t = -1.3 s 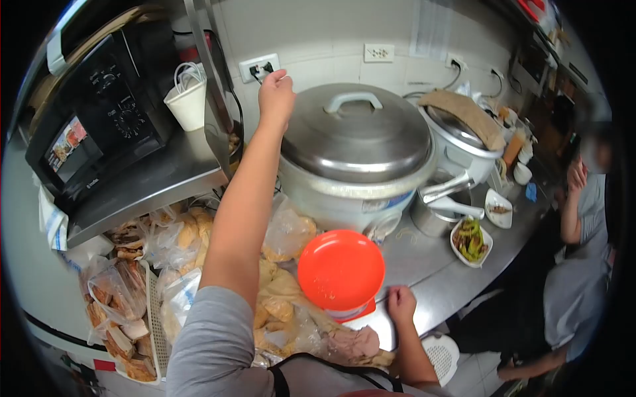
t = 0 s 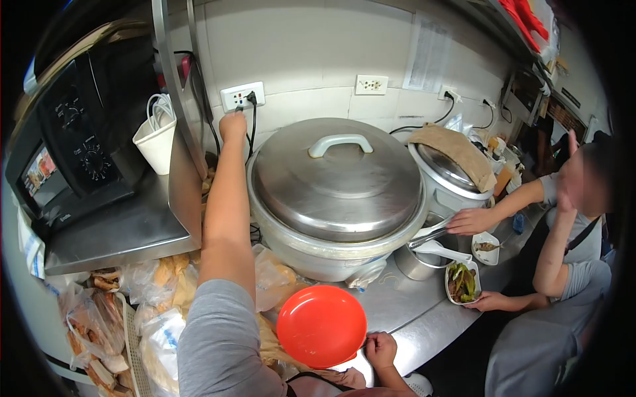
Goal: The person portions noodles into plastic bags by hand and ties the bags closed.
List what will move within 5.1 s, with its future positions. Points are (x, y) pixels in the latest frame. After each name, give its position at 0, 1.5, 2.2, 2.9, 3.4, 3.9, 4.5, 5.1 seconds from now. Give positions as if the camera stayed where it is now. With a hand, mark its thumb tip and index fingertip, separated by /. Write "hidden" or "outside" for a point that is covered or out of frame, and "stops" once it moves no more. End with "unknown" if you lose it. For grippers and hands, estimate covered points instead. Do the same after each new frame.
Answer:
clear bag of yellow noodles: (274, 283) (274, 283) (274, 283) (274, 283) (243, 301) (265, 388) outside outside
black power plug: (238, 109) (199, 278) hidden hidden hidden hidden hidden hidden
left hand: (241, 113)/(245, 117) (204, 290)/(205, 269) (231, 383)/(228, 355) (250, 290)/(243, 268) (226, 277)/(227, 274) outside outside outside
right hand: (372, 339)/(371, 339) (372, 337)/(371, 338) (241, 383)/(243, 364) (266, 392)/(276, 379) (268, 393)/(276, 382) outside/(281, 396) outside outside

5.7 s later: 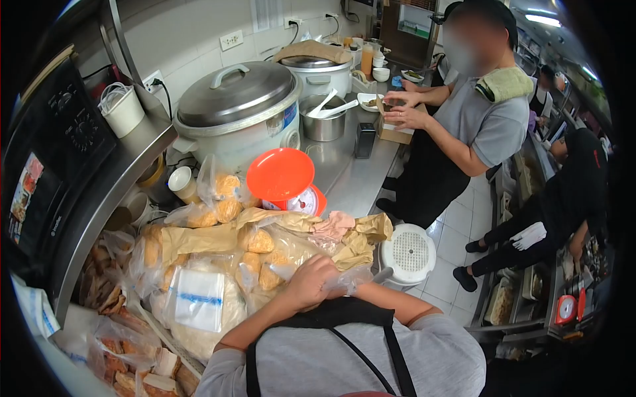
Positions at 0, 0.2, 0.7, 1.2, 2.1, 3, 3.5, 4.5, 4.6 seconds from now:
clear bag of yellow noodles: (320, 295) (309, 297) (315, 298) (314, 302) (288, 294) (316, 270) (319, 261) (303, 295) (306, 299)
left hand: (334, 284)/(335, 268) (319, 281)/(319, 258) (327, 291)/(330, 290) (327, 286)/(333, 288) (299, 279)/(300, 279) (313, 257)/(309, 255) (309, 255)/(307, 254) (303, 267)/(300, 266) (307, 275)/(304, 274)
right hand: (315, 298)/(308, 283) (306, 290)/(304, 283) (299, 264)/(303, 270) (353, 211)/(349, 228) (337, 255)/(340, 255) (329, 242)/(327, 241) (349, 191)/(337, 182) (305, 271)/(305, 265) (307, 278)/(307, 273)

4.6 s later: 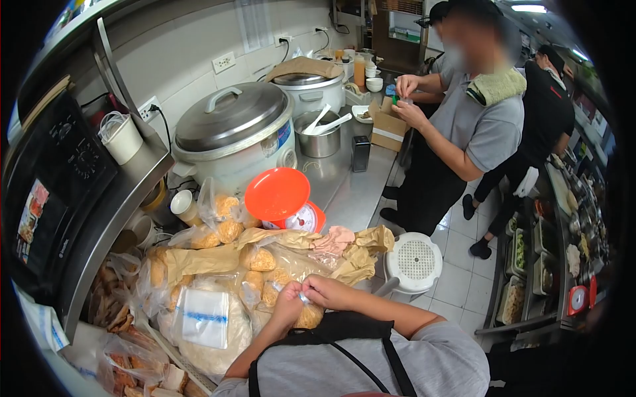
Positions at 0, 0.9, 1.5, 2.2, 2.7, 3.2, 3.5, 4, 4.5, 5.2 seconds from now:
clear bag of yellow noodles: (308, 314) (310, 320) (224, 291) (230, 278) stops
clear bag of yellow noodles: (205, 239) (205, 239) (205, 239) (205, 239) (205, 239) (199, 239) (174, 247) (282, 287) (283, 301) (313, 317)
left hand: (307, 291)/(304, 289) (312, 298)/(309, 298) (218, 277)/(220, 272) (222, 262)/(224, 253) (200, 226)/(178, 213) (187, 246)/(183, 245) (171, 221)/(168, 222) (245, 252)/(240, 236) (310, 297)/(308, 281) (325, 299)/(326, 311)
right hand: (306, 294)/(307, 289) (315, 269)/(321, 274) (293, 276)/(293, 275) (297, 269)/(289, 253) (297, 267)/(290, 255) (298, 267)/(291, 261) (295, 269)/(291, 265) (277, 275)/(272, 263) (278, 292)/(271, 282) (382, 170)/(396, 142)

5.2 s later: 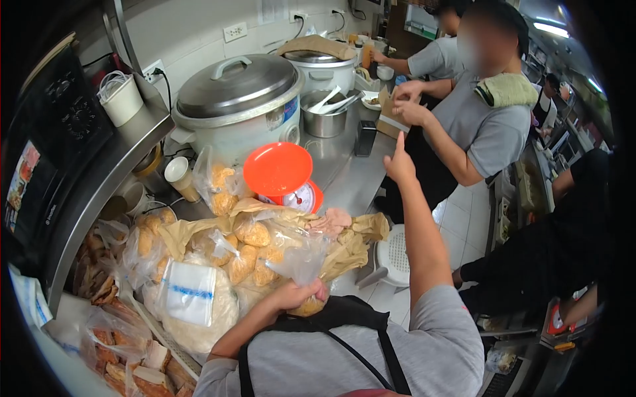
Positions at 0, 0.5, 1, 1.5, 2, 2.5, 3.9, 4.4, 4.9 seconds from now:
clear bag of yellow noodles: (306, 301) (303, 294) (302, 298) (298, 293) (291, 299) (293, 297) (295, 293) (292, 265) (301, 280)
left hand: (319, 283)/(319, 296) (312, 276)/(315, 288) (319, 289)/(320, 283) (314, 288)/(317, 279) (307, 275)/(304, 267) (311, 296)/(315, 278) (299, 269)/(304, 269) (285, 247)/(286, 244) (295, 264)/(292, 260)
right hand: (388, 157)/(406, 131) (374, 146)/(380, 132) (296, 264)/(296, 270) (299, 292)/(280, 276) (287, 295)/(284, 291) (287, 281)/(282, 271) (318, 242)/(320, 250) (291, 252)/(295, 247) (295, 254)/(290, 253)

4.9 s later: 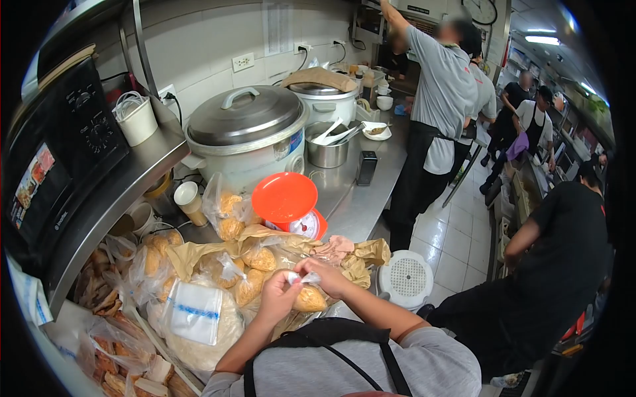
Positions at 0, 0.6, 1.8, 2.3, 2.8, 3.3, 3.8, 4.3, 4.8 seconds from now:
clear bag of yellow noodles: (308, 299) (297, 302) (305, 314) (291, 307) (206, 276) (224, 278) (230, 278) stops
left hand: (302, 285)/(299, 281) (297, 278)/(294, 279) (309, 296)/(304, 296) (294, 290)/(289, 287) (198, 265)/(201, 262) (218, 264)/(222, 260) (207, 239)/(206, 234) (224, 198)/(211, 199) (200, 179)/(204, 184)
right hand: (302, 276)/(297, 275) (300, 290)/(304, 283) (309, 280)/(307, 285) (299, 266)/(298, 272) (274, 277)/(275, 277) (262, 248)/(261, 218) (289, 266)/(285, 259) (304, 273)/(303, 272) (304, 273)/(302, 272)

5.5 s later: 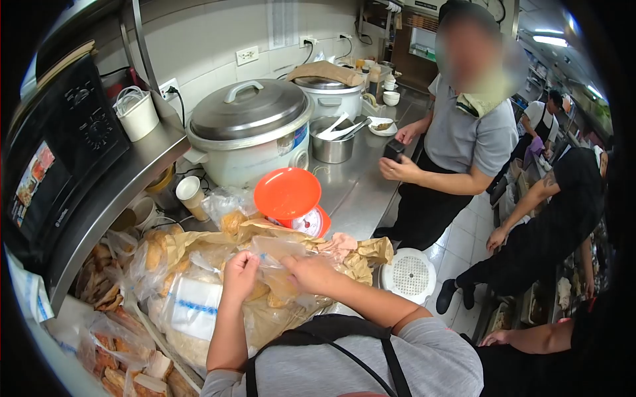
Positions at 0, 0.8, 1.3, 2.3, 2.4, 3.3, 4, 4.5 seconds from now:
clear bag of yellow noodles: (280, 283) (295, 272) (279, 292) (305, 309) (306, 312) (325, 314) (329, 309) (323, 305)
left hand: (257, 258)/(257, 258) (252, 257)/(252, 254) (277, 283)/(268, 256) (322, 311)/(324, 313) (321, 316)/(324, 315) (327, 308)/(324, 313) (330, 296)/(335, 297) (331, 297)/(337, 298)
right hand: (289, 277)/(285, 264) (310, 262)/(312, 253) (278, 281)/(279, 272) (291, 300)/(292, 303) (293, 302)/(293, 305) (302, 295)/(304, 302) (337, 248)/(331, 262) (326, 263)/(322, 276)

